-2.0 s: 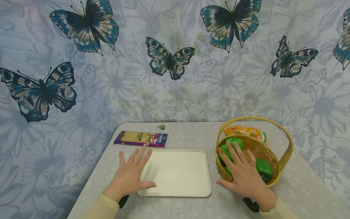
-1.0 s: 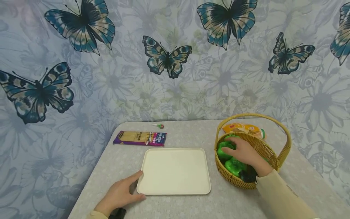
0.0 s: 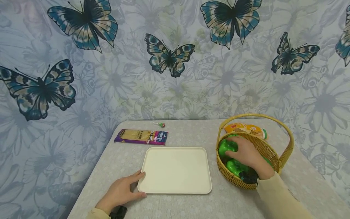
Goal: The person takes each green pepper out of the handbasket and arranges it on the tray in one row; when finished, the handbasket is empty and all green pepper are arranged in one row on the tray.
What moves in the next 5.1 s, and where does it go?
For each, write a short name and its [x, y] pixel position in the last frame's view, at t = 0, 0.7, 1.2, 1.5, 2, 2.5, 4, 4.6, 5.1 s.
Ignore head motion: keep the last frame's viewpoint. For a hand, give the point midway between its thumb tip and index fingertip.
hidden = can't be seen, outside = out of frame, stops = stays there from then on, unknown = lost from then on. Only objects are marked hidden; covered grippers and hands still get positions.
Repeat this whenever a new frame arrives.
green bell pepper: [227, 149] [221, 149] [191, 155] [173, 154] [156, 149] [152, 150] stops
right hand: [221, 146] [213, 147] [184, 153] [166, 152] [150, 148] [146, 148] [152, 142] [188, 142] [221, 133]

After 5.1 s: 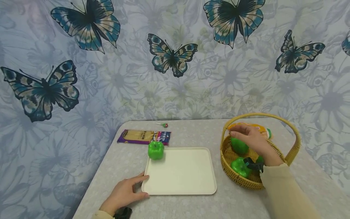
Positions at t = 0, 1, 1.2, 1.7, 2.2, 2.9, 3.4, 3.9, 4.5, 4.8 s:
green bell pepper: [239, 145] [240, 143] [240, 144] [239, 143] [238, 142] [235, 144] [240, 135] [243, 137] [197, 157] [182, 154]
right hand: [225, 133] [232, 134] [232, 135] [232, 135] [231, 138] [229, 139] [234, 130] [236, 131] [189, 154] [173, 150]

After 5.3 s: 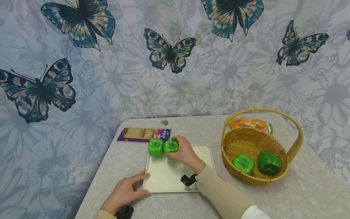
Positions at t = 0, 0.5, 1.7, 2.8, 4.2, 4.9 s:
green bell pepper: [243, 164] [243, 164] [243, 164] [243, 164] [241, 145] [239, 144]
right hand: [164, 147] [164, 147] [166, 145] [227, 139] [235, 134] [229, 139]

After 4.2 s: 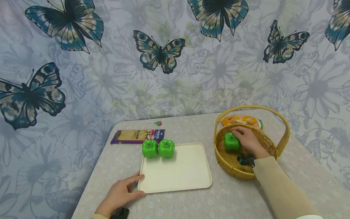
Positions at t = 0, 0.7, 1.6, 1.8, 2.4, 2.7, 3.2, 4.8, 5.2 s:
green bell pepper: [232, 142] [230, 141] [229, 141] [229, 141] [229, 136] [229, 136] [204, 151] [179, 149] [179, 149]
right hand: [227, 131] [221, 136] [221, 137] [221, 137] [222, 131] [223, 132] [196, 148] [172, 146] [173, 145]

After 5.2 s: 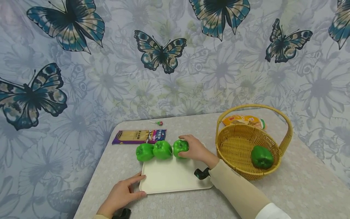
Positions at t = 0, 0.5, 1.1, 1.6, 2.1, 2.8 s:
dark green bell pepper: [262, 157] [262, 157] [262, 157] [257, 156] [247, 148] [242, 145]
right hand: [174, 146] [198, 146] [239, 148] [245, 150] [237, 140] [231, 141]

